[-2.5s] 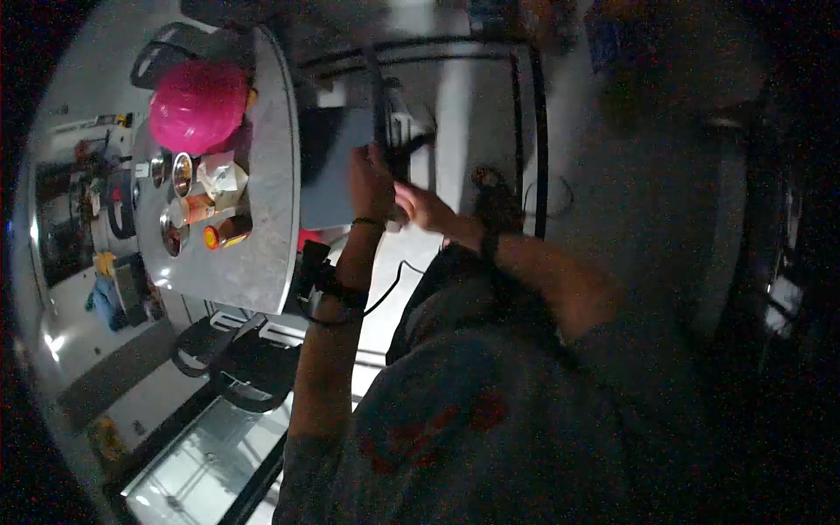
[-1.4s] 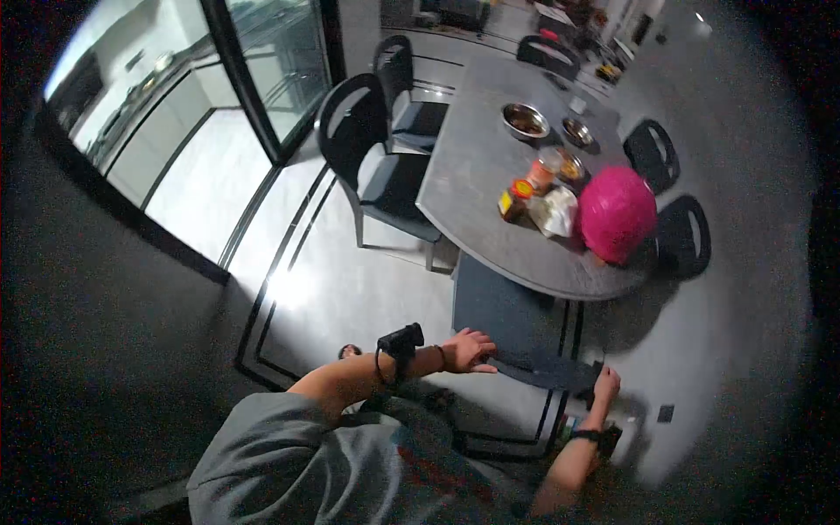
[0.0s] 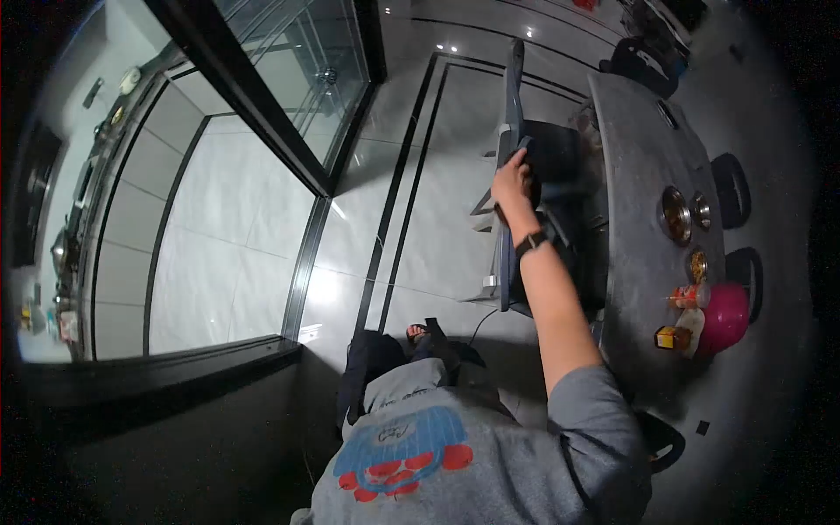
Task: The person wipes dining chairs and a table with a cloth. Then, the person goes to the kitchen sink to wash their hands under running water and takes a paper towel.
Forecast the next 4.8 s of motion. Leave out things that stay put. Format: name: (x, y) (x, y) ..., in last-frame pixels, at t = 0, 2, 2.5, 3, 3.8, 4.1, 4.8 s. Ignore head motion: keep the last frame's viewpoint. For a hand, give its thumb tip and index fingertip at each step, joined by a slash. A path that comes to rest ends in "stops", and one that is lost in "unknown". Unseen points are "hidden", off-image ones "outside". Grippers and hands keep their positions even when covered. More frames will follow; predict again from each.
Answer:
dark brown cloth: (522, 148) (514, 47) (528, 40) (559, 19) (647, 34) (648, 41) (676, 72)
left hand: (336, 419)/(336, 430) (387, 60)/(390, 61) (420, 32)/(419, 38) outside (624, 42)/(629, 45) (633, 46)/(636, 46) (632, 43)/(634, 42)
right hand: (502, 172)/(527, 151) (511, 44)/(517, 52) (528, 36)/(527, 42) (574, 18)/(568, 27) (649, 30)/(651, 41) (641, 37)/(647, 40) (674, 69)/(676, 73)

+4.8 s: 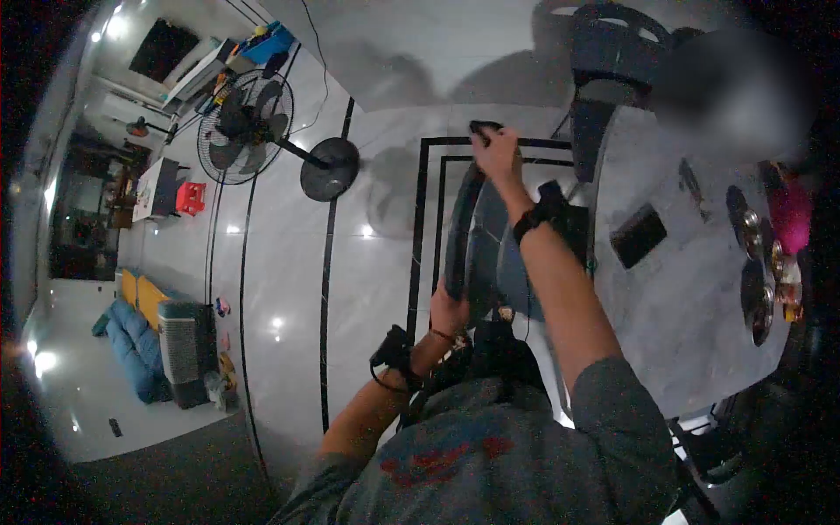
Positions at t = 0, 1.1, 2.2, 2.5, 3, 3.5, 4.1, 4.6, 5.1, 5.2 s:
dark brown cloth: (484, 130) (505, 122) (475, 290) (489, 215) (510, 162) (477, 303) (529, 171) (516, 253) (520, 216) (514, 238)
left hand: (464, 287)/(450, 273) (476, 192)/(465, 187) (472, 196)/(466, 196) (475, 193)/(467, 192) (477, 188)/(467, 188) (479, 191)/(468, 187) (476, 184)/(470, 185) (471, 181)/(467, 185) (464, 184)/(458, 188) (461, 182)/(455, 186)
right hand: (477, 135)/(483, 128) (507, 124)/(517, 119) (474, 287)/(475, 276) (480, 226)/(485, 213) (507, 167)/(513, 159) (478, 302)/(483, 287) (510, 192)/(519, 177) (510, 254)/(516, 234) (518, 230)/(516, 207) (509, 254)/(507, 232)

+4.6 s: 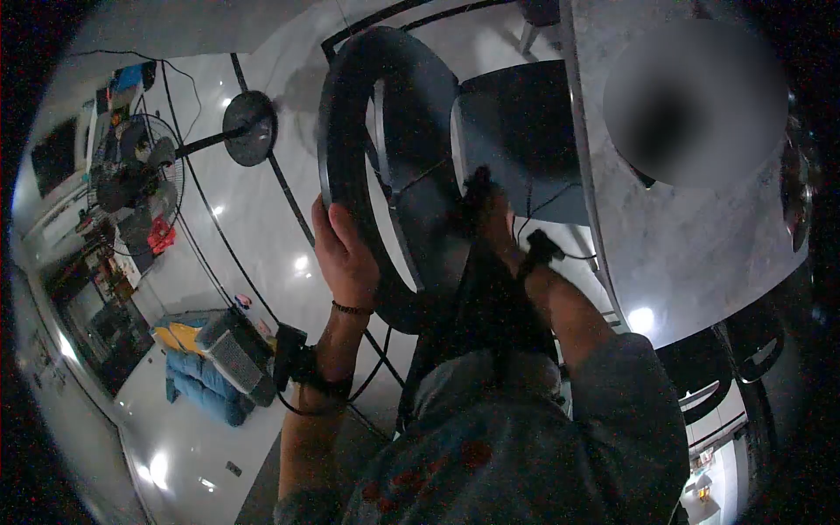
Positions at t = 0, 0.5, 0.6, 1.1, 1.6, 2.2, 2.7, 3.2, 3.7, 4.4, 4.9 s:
dark brown cloth: (475, 194) (469, 118) (472, 149) (555, 202) (465, 235) (536, 316) (661, 264) (723, 202) (656, 255) (614, 387) (595, 422)
left hand: (334, 204)/(339, 195) (328, 208)/(332, 197) (322, 206)/(326, 195) (328, 210)/(331, 197) (360, 224)/(363, 206) (416, 211)/(395, 186) (393, 194)/(373, 168) (396, 202)/(365, 177) (402, 191)/(376, 165) (470, 292)/(470, 281) (617, 442)/(620, 432)
right hand: (468, 198)/(466, 168) (473, 137)/(459, 110) (473, 170)/(459, 146) (556, 222)/(553, 197) (461, 247)/(467, 224) (575, 328)/(583, 305) (650, 261)/(679, 264) (721, 195)/(739, 205) (652, 251)/(676, 253) (480, 403)/(473, 400) (597, 430)/(596, 422)

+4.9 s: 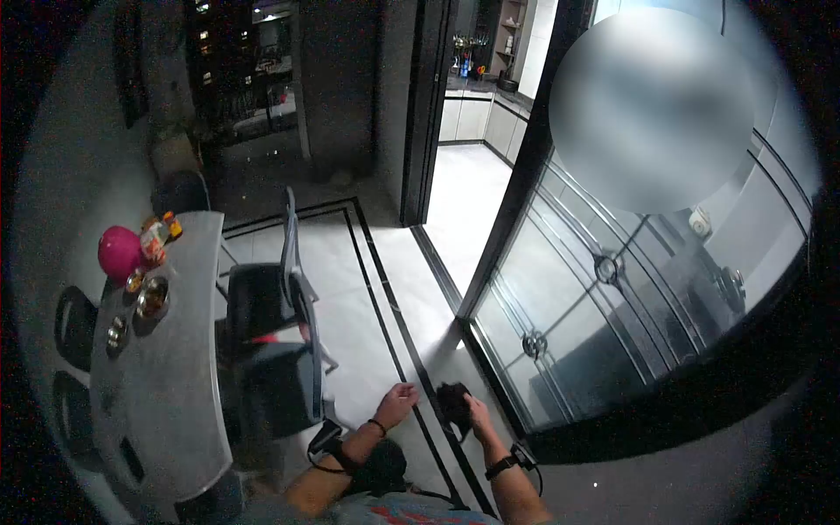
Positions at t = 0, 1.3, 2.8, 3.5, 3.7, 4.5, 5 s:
dark brown cloth: (453, 407) (442, 136) (467, 85) (426, 74) (427, 77) hidden hidden
white paper towel: hidden hidden hidden (521, 72) (521, 72) (532, 92) (524, 86)
left hand: (416, 393)/(413, 387) (438, 125)/(443, 129) (466, 85)/(465, 87) (423, 75)/(419, 74) (421, 77)/(418, 76) (456, 71)/(453, 72) (453, 70)/(451, 71)
right hand: (465, 397)/(462, 399) (454, 136)/(447, 144) (472, 79)/(468, 82) (497, 67)/(497, 68) (513, 70)/(514, 72) (527, 94)/(525, 95) (531, 82)/(531, 83)

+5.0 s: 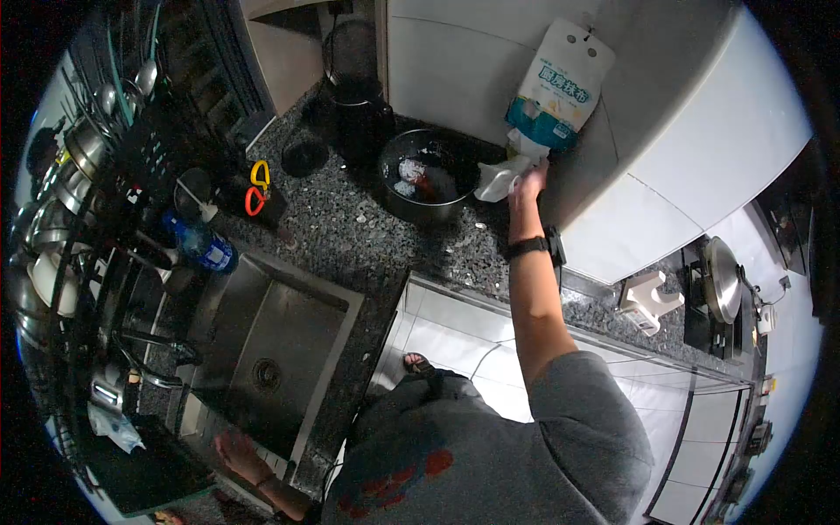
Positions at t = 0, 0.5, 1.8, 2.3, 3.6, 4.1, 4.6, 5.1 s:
white paper towel: (499, 180) (470, 244) (225, 382) (239, 380) (259, 363) (277, 348) outside outside
white paper towel: (529, 148) (491, 199) (227, 381) (241, 379) (259, 363) (276, 349) outside outside
chrome faucet handle: (155, 379) (155, 379) (155, 379) (155, 379) (166, 360) (174, 360) hidden hidden
left hand: (225, 442)/(218, 432) (225, 449)/(217, 436) (215, 389)/(211, 389) (225, 390)/(236, 375) (164, 375)/(177, 346) (232, 386)/(244, 377) outside outside
right hand: (537, 157)/(530, 154) (500, 230)/(501, 234) (212, 359)/(222, 372) (236, 383)/(249, 382) (244, 345)/(250, 354) (269, 341)/(274, 346) outside outside

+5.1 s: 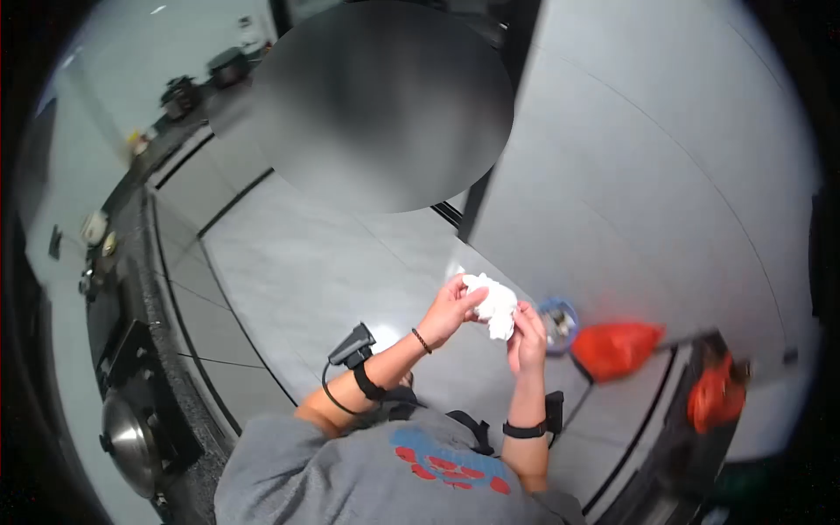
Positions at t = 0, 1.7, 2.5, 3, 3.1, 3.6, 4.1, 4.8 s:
white paper towel: (492, 303) (420, 46) (386, 13) (347, 20) (342, 19) outside (333, 3) outside
white paper towel: (492, 303) (456, 42) (392, 14) (359, 6) (356, 8) (385, 8) outside outside
left hand: (482, 288)/(484, 287) (417, 41)/(421, 44) (385, 12)/(385, 15) (341, 17)/(343, 20) (339, 17)/(339, 20) outside (331, 3)/(332, 4) outside
right hand: (519, 311)/(513, 302) (458, 40)/(457, 42) (392, 11)/(392, 14) (361, 4)/(359, 6) (360, 6)/(358, 8) (386, 6)/(385, 8) outside outside

